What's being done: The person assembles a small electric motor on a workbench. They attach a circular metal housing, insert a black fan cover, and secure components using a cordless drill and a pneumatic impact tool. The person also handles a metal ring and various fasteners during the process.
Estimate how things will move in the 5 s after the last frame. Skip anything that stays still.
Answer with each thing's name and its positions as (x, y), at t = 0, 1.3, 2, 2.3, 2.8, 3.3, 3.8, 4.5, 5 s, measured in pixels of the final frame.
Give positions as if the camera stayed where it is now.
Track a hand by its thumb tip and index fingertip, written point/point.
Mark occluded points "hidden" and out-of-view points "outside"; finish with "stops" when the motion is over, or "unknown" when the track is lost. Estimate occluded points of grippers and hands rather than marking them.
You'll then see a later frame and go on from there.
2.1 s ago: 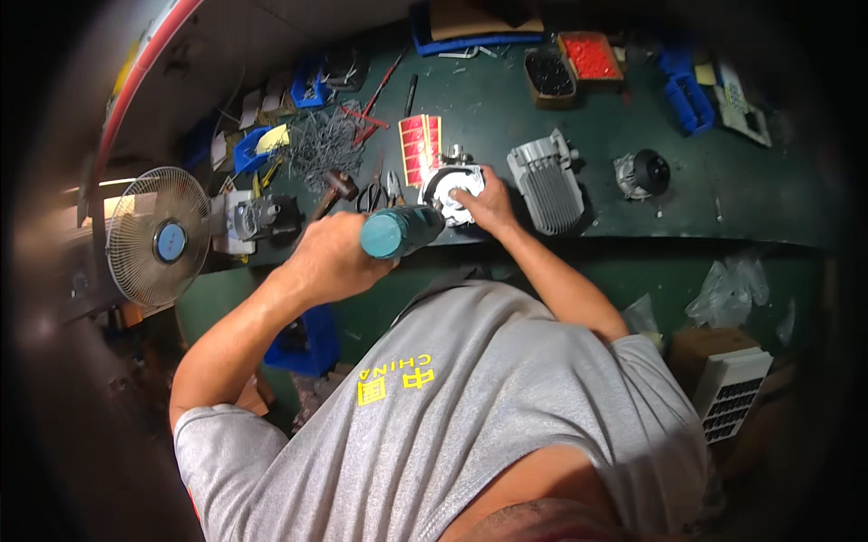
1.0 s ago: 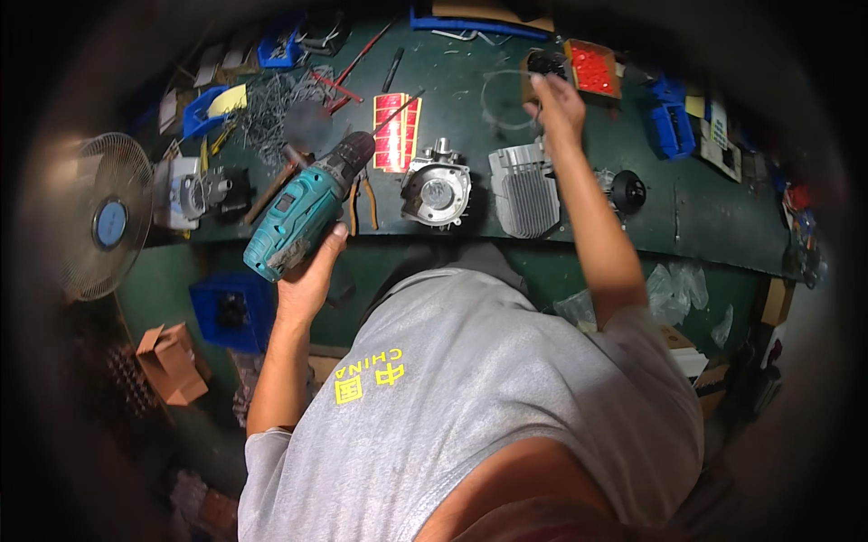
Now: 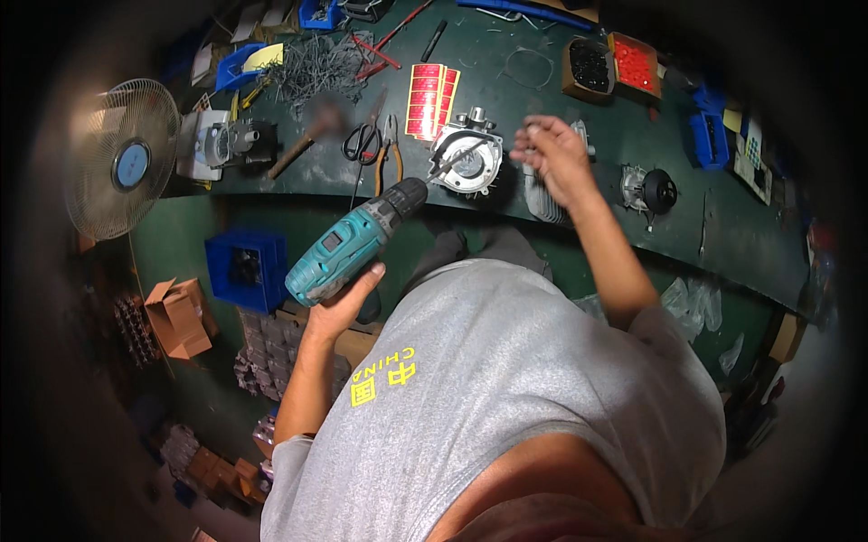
teal cordless drill: (347, 248) (331, 247) (354, 199) (382, 130) (382, 150) (375, 163) (345, 209) (357, 254) (350, 256)
left hand: (378, 270)/(371, 249) (353, 272)/(347, 256) (372, 223)/(366, 197) (379, 169)/(375, 147) (375, 181)/(374, 158) (361, 192)/(359, 175) (369, 238)/(361, 213) (389, 273)/(377, 254) (382, 278)/(371, 260)
right hand: (533, 125)/(527, 119) (463, 163)/(453, 155) (488, 131)/(496, 110) (475, 132)/(483, 114) (483, 142)/(479, 116) (475, 144)/(470, 121) (561, 81)/(560, 75) (582, 76)/(581, 70) (559, 89)/(557, 84)

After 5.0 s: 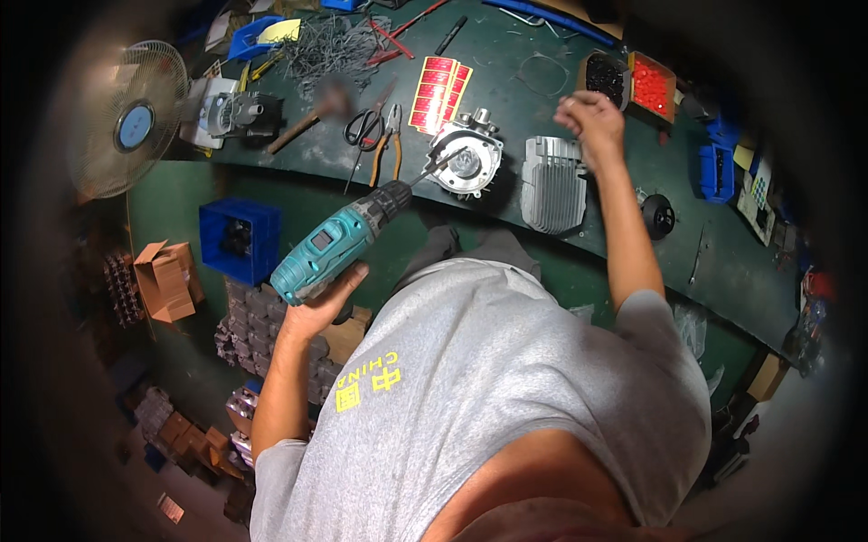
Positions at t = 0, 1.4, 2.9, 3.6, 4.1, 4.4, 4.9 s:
teal cordless drill: (334, 244) (350, 232) (446, 215) (441, 216) (333, 226) (312, 235) (327, 243)
left hand: (363, 269)/(354, 250) (369, 261)/(366, 240) (426, 247)/(425, 206) (428, 258)/(421, 231) (349, 262)/(337, 245) (330, 258)/(320, 246) (330, 271)/(324, 261)
right hand: (570, 100)/(569, 95) (495, 124)/(505, 103) (457, 123)/(455, 115) (452, 123)/(451, 114) (478, 107)/(481, 87) (499, 99)/(502, 85) (540, 66)/(552, 53)

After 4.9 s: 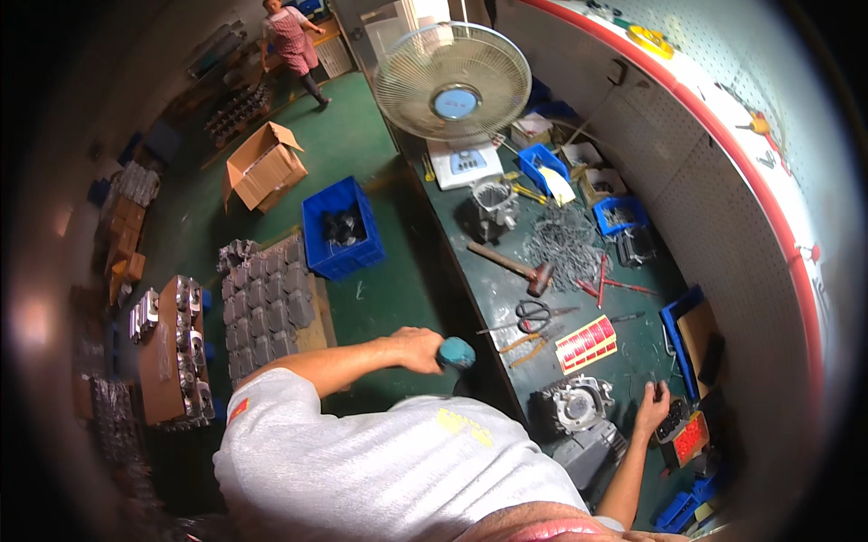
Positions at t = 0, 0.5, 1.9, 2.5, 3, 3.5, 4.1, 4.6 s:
teal cordless drill: (456, 355) (401, 373) (400, 378) (398, 378) (456, 341) (559, 328) stops
left hand: (438, 373)/(436, 359) (390, 389)/(384, 380) (415, 395)/(407, 384) (410, 395)/(403, 381) (450, 347)/(460, 325) (539, 314)/(562, 309) (563, 380)/(563, 376) (530, 369)/(530, 367)
right hand: (651, 384)/(662, 380) (687, 366)/(700, 365) (703, 353)/(720, 351) (704, 354)/(722, 353) (700, 388)/(711, 387) (577, 438)/(586, 439) (573, 432)/(575, 430) (628, 403)/(633, 400)

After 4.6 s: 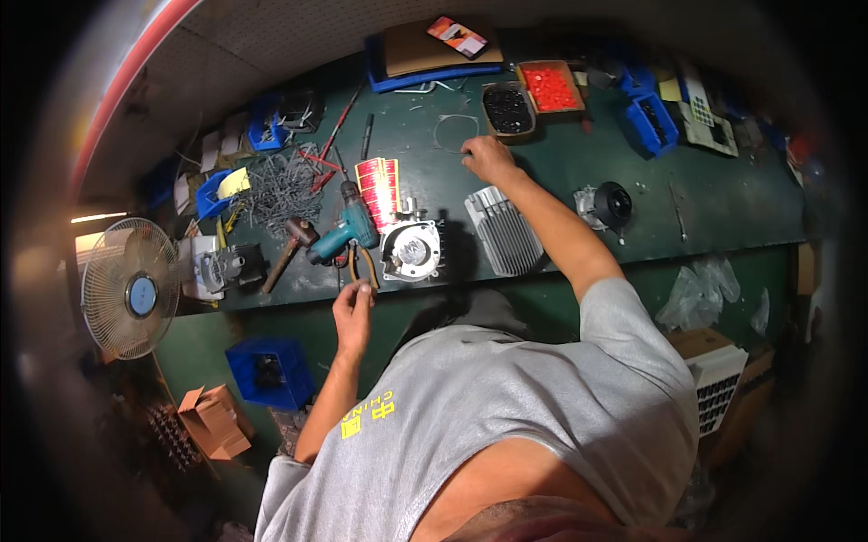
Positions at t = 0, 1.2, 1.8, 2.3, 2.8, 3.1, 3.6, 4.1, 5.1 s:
motor with black fan impeller: (605, 206) (605, 206) (605, 206) (605, 206) (605, 206) (606, 206) (558, 187) (361, 263) (394, 255)
thin ring gasket: (457, 133) (421, 252) (418, 248) (418, 246) hidden hidden hidden hidden hidden
left hand: (366, 287)/(370, 282) (388, 263)/(391, 268) (396, 268)/(392, 271) (393, 265)/(387, 266) (538, 212)/(524, 206) (615, 202)/(589, 197) (538, 164)/(537, 148) (335, 270)/(346, 247) (373, 260)/(382, 238)
right hand: (466, 160)/(466, 152) (454, 268)/(458, 254) (442, 276)/(449, 267) (439, 275)/(448, 270) (426, 277)/(435, 266) (421, 274)/(425, 262) (432, 277)/(442, 272) stops

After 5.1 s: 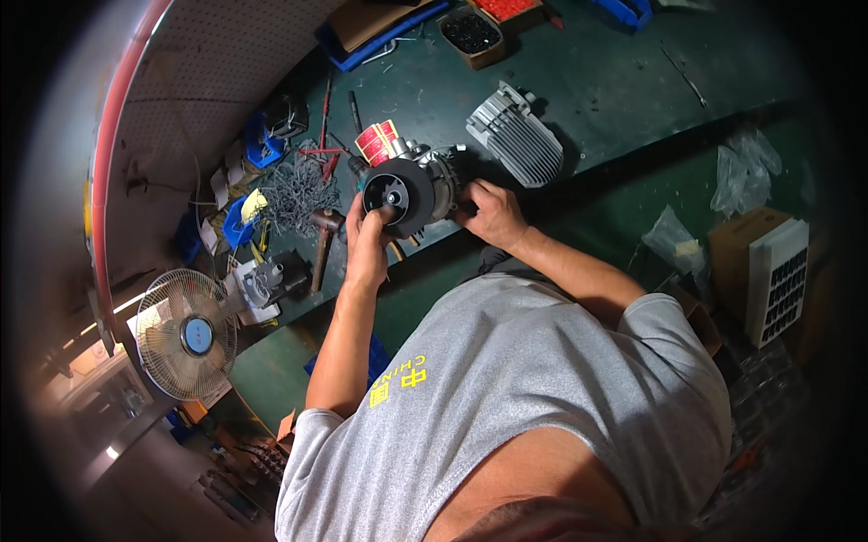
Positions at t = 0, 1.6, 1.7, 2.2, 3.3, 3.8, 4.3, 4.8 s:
motor with black fan impeller: (404, 195) (435, 174) (441, 173) (447, 171) (459, 180) (446, 176) (437, 173) (423, 181)
left hand: (385, 208)/(389, 185) (422, 224)/(411, 214) (418, 223)/(406, 208) (415, 199)/(408, 188) (411, 175)/(418, 167) (409, 226)/(403, 212) (427, 224)/(417, 215) (425, 193)/(384, 169)
right hand: (462, 208)/(467, 198) (473, 201)/(471, 188) (481, 195)/(480, 181) (468, 172)/(464, 165) (453, 141)/(450, 145) (479, 187)/(480, 179) (471, 199)/(473, 191) (450, 185)/(459, 151)

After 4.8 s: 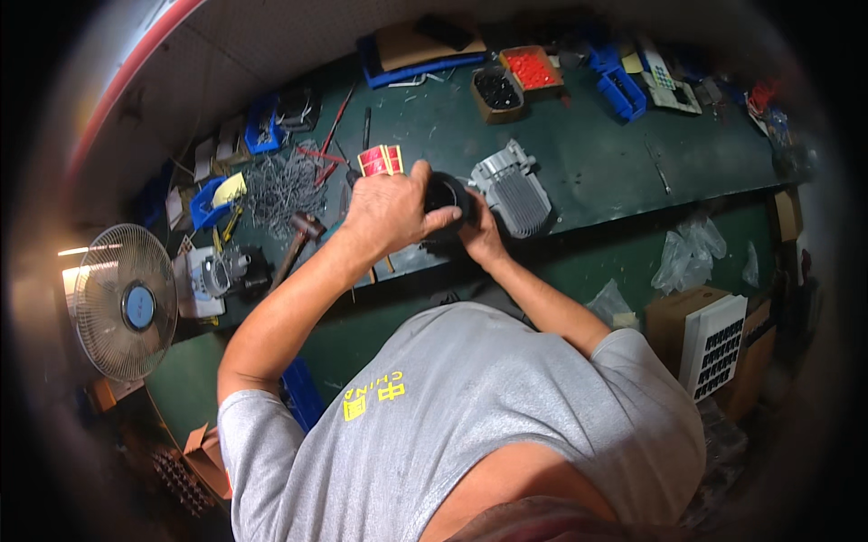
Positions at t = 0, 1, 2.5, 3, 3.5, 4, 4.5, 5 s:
motor with black fan impeller: (445, 203) (449, 207) (449, 209) (458, 204) (429, 206) (415, 117) (425, 145) (430, 144)
left hand: (449, 213)/(414, 182) (426, 235)/(425, 192) (434, 220)/(413, 183) (413, 224)/(438, 162) (413, 208)/(411, 195) (408, 117)/(401, 116) (418, 141)/(411, 142) (374, 132)/(373, 130)
right hand: (449, 218)/(463, 190) (447, 221)/(462, 193) (440, 223)/(459, 192) (442, 221)/(459, 194) (459, 215)/(461, 195) (514, 226)/(514, 221) (542, 290)/(541, 288) (571, 325)/(570, 325)

